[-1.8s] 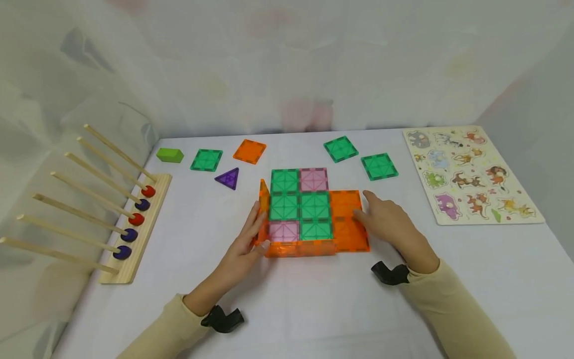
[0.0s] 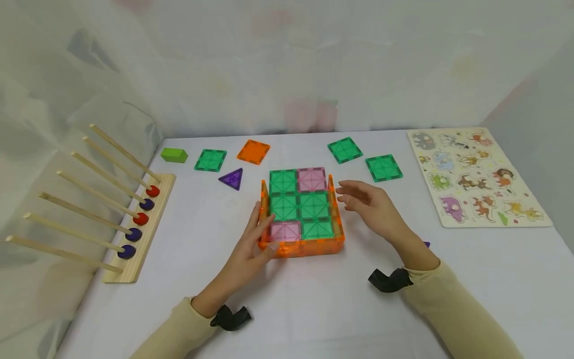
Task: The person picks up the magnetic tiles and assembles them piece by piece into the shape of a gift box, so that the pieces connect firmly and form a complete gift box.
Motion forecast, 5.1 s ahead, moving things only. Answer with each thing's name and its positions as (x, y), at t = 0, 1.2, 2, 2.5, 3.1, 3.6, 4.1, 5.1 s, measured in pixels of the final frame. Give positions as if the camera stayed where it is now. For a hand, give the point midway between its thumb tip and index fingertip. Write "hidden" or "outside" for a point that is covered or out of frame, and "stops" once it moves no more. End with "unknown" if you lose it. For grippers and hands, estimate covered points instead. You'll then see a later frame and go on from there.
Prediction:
magnetic tile box with orange sides: (301, 215) (301, 216) (301, 217) (300, 218) (306, 212) (308, 202) stops
left hand: (271, 229) (271, 235) (272, 233) (269, 231) (271, 219) (273, 211) (241, 194) (251, 153)
right hand: (335, 188) (299, 169) (289, 176) (298, 176) (335, 219) (334, 215) (383, 167) (373, 175)

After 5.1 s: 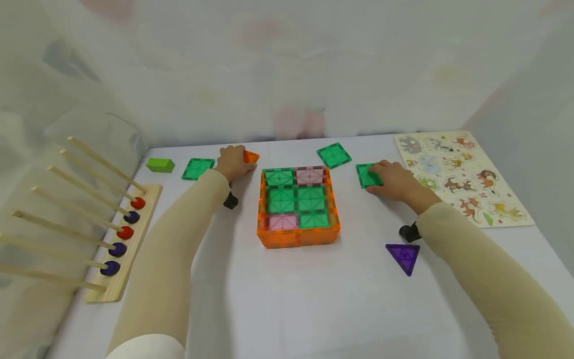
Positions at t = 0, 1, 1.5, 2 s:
orange square magnetic tile: (248, 157) (279, 180) stops
green square magnetic tile: (372, 175) (373, 176) (372, 175) (341, 164)
left hand: (241, 160) (279, 185) stops
right hand: (363, 179) (363, 180) (364, 177) (330, 171)

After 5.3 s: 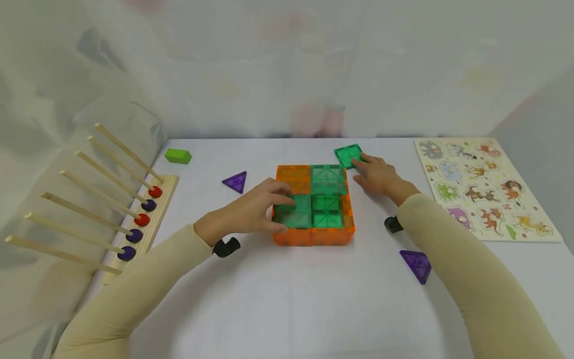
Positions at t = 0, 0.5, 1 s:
left hand: (285, 219) (280, 218) (267, 207)

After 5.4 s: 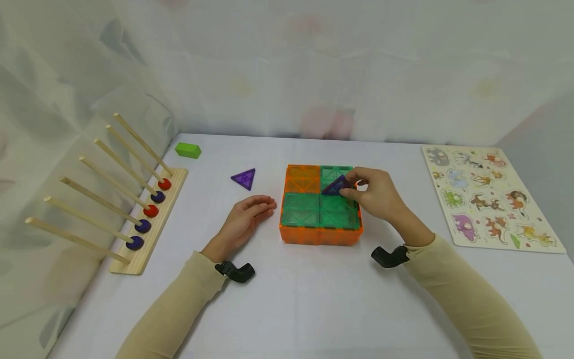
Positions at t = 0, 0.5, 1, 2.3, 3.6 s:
purple triangle magnetic tile: (245, 178) (245, 178) (245, 178) (298, 182) (302, 186)
left hand: (262, 202) (262, 202) (234, 176) (289, 180) (278, 219)
right hand: (337, 188) (337, 188) (374, 213) (372, 226) (351, 230)

